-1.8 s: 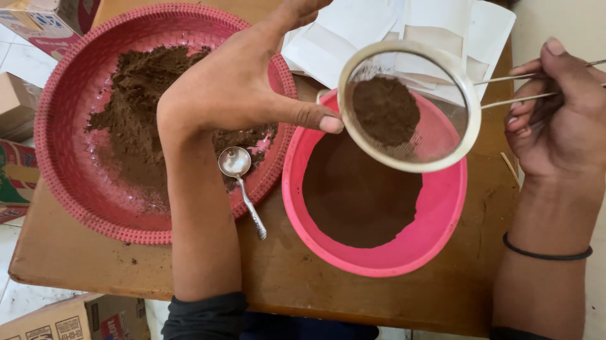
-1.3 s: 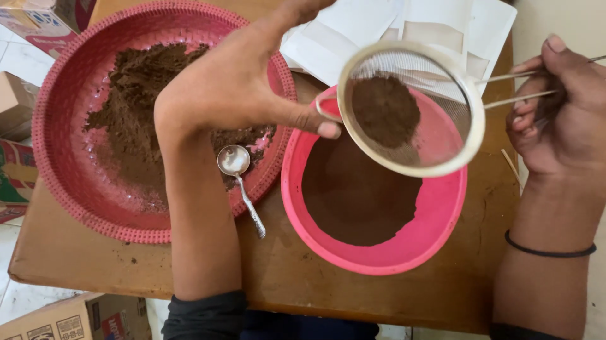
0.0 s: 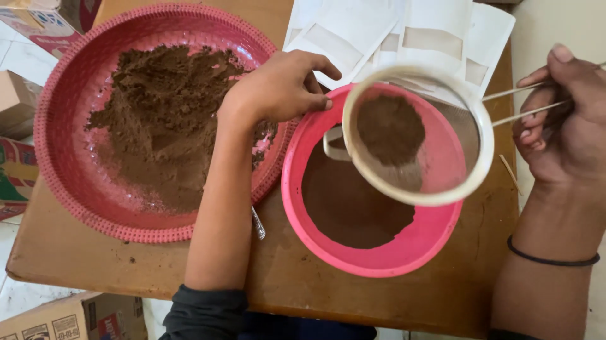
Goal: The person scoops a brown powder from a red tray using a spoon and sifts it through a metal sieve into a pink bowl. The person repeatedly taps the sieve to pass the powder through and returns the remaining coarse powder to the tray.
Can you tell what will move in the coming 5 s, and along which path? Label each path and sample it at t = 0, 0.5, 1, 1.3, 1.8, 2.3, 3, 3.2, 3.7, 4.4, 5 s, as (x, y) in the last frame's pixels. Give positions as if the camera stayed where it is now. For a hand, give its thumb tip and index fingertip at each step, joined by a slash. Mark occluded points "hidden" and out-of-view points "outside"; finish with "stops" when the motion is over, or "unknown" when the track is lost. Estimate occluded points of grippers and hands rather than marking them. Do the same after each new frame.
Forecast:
metal sieve: (418, 135) (422, 146) (401, 127) (398, 114) (422, 118) (421, 116) (432, 107) (438, 91) (442, 104) (432, 106) (444, 92)
left hand: (324, 103)/(336, 83) (314, 111)/(320, 108) (319, 104)/(311, 116) (315, 97)/(304, 112) (320, 101)/(313, 109) (319, 104)/(313, 110) (310, 101)/(319, 99) (296, 111)/(304, 99) (320, 103)/(321, 90) (324, 110)/(319, 97) (319, 103)/(324, 88)
right hand: (556, 52)/(524, 82) (557, 53)/(527, 86) (537, 49)/(505, 77) (539, 45)/(502, 74) (571, 44)/(533, 78) (577, 42)/(534, 75) (591, 41)/(549, 74) (601, 37)/(558, 70) (597, 45)/(560, 76) (589, 41)/(547, 74) outside/(564, 70)

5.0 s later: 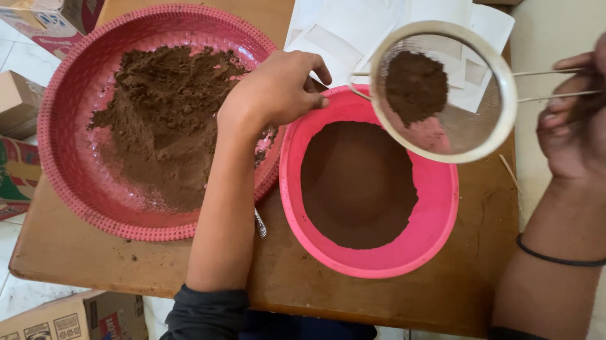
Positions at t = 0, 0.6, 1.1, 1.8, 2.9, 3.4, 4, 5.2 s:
metal sieve: (443, 92) (435, 92) (434, 101) (440, 106) (414, 115) (423, 109) (422, 116) (425, 119)
left hand: (320, 103)/(325, 88) (320, 96)/(323, 82) (308, 108)/(318, 86) (318, 91)/(326, 74) (299, 106)/(313, 90) (319, 98)/(324, 76) (316, 98)/(329, 72) (304, 110)/(314, 96)
right hand: (605, 49)/(562, 70) (601, 39)/(554, 68) (588, 48)/(549, 73) (584, 82)/(558, 73) (563, 43)/(524, 73) (585, 33)/(544, 66) (580, 37)/(543, 73) (582, 39)/(544, 72)

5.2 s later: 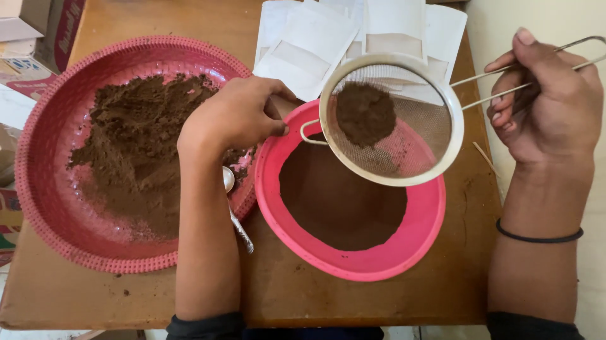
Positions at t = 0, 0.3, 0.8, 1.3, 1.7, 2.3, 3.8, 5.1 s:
metal sieve: (392, 119) (403, 134) (381, 90) (371, 111) (396, 115) (411, 119) (426, 155) (405, 148)
left hand: (276, 125)/(285, 110) (296, 114)/(295, 91) (196, 35)/outside (224, 37)/outside (236, 61)/outside (213, 90)/(212, 14) (356, 225)/(308, 205) (321, 233)/(290, 221)
right hand: (518, 30)/(491, 62) (528, 31)/(498, 65) (529, 22)/(491, 55) (514, 33)/(479, 61) (547, 30)/(512, 67) (570, 32)/(533, 68) (593, 31)/(551, 74) (544, 43)/(510, 85)

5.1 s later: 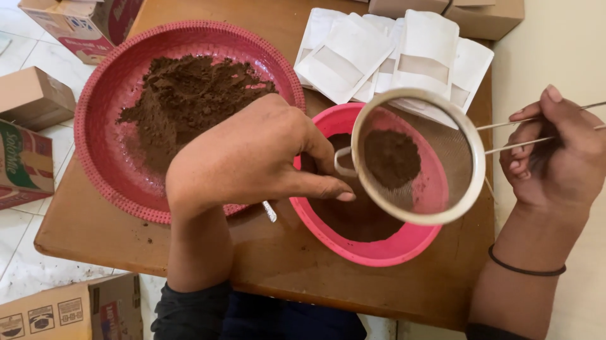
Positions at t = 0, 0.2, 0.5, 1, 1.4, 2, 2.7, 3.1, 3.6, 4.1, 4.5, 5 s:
metal sieve: (419, 157) (414, 152) (396, 142) (398, 147) (411, 148) (430, 148) (426, 136) (416, 137) (402, 146) (393, 128) (383, 128) (388, 124)
left hand: (350, 200)/(324, 190) (344, 203)/(329, 195) (340, 203)/(299, 193) (337, 203)/(295, 194) (354, 209)/(316, 203) (371, 223)/(352, 212) (370, 220)/(343, 211) (363, 209)/(340, 201) (352, 197)/(342, 194) (333, 176)/(328, 180) (310, 153)/(280, 158) (323, 146)/(292, 149)
right hand: (547, 90)/(515, 118) (542, 87)/(510, 113) (525, 85)/(493, 109) (525, 88)/(494, 112) (543, 88)/(511, 113) (568, 85)/(531, 111) (566, 85)/(527, 108) (553, 84)/(518, 108) (534, 84)/(502, 106) (517, 85)/(487, 107) (502, 87)/(473, 109) (511, 85)/(481, 104)

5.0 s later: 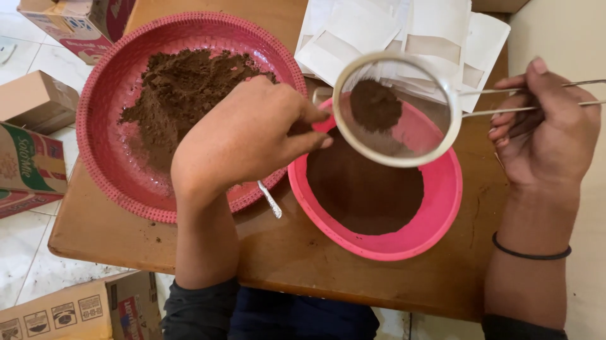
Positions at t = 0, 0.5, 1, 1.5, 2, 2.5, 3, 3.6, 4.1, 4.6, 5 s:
metal sieve: (397, 109) (398, 111) (409, 103) (426, 99) (432, 112) (430, 132) (428, 131) (445, 149) (441, 136) (442, 133) (446, 151)
left hand: (327, 137)/(294, 141) (318, 126)/(290, 138) (330, 121)/(297, 131) (344, 126)/(313, 137) (354, 146)/(318, 163) (351, 162)/(318, 178) (373, 162)/(365, 21) (375, 176)/(378, 31) (356, 155)/(362, 57) (341, 145)/(335, 56) (338, 150)/(330, 65)
right hand: (534, 59)/(499, 83) (537, 56)/(503, 82) (542, 54)/(510, 78) (567, 55)/(529, 79) (584, 55)/(541, 83) (587, 58)/(544, 89) (570, 58)/(532, 88) (566, 64)/(538, 93) (584, 62)/(549, 92) (580, 62)/(542, 92) (587, 63)/(554, 98)

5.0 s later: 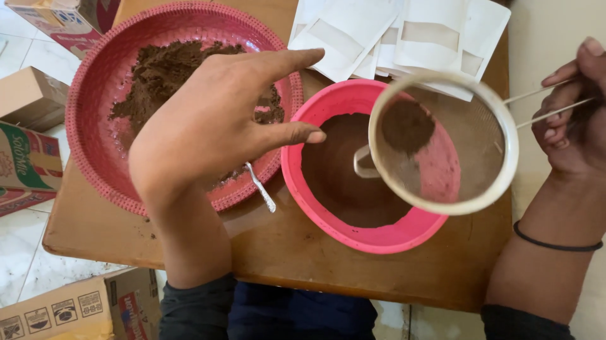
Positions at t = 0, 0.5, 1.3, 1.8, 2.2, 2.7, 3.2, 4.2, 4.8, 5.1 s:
metal sieve: (443, 143) (445, 150) (440, 120) (432, 145) (418, 134) (416, 111) (420, 137) (415, 134) stops
left hand: (327, 142)/(317, 54) (330, 86)/(339, 70) (297, 106)/(306, 97) (316, 99)/(323, 77) (300, 113)/(309, 95) (310, 90)/(307, 70) (318, 91)/(336, 68) (312, 95)/(316, 64) (302, 113)/(306, 84) (314, 107)/(317, 73)
right hand: (588, 48)/(554, 86) (591, 48)/(555, 84) (587, 46)/(548, 81) (577, 44)/(537, 78) (561, 40)/(520, 72) (563, 40)/(519, 74) (565, 42)/(525, 77) (556, 42)/(519, 80) stops

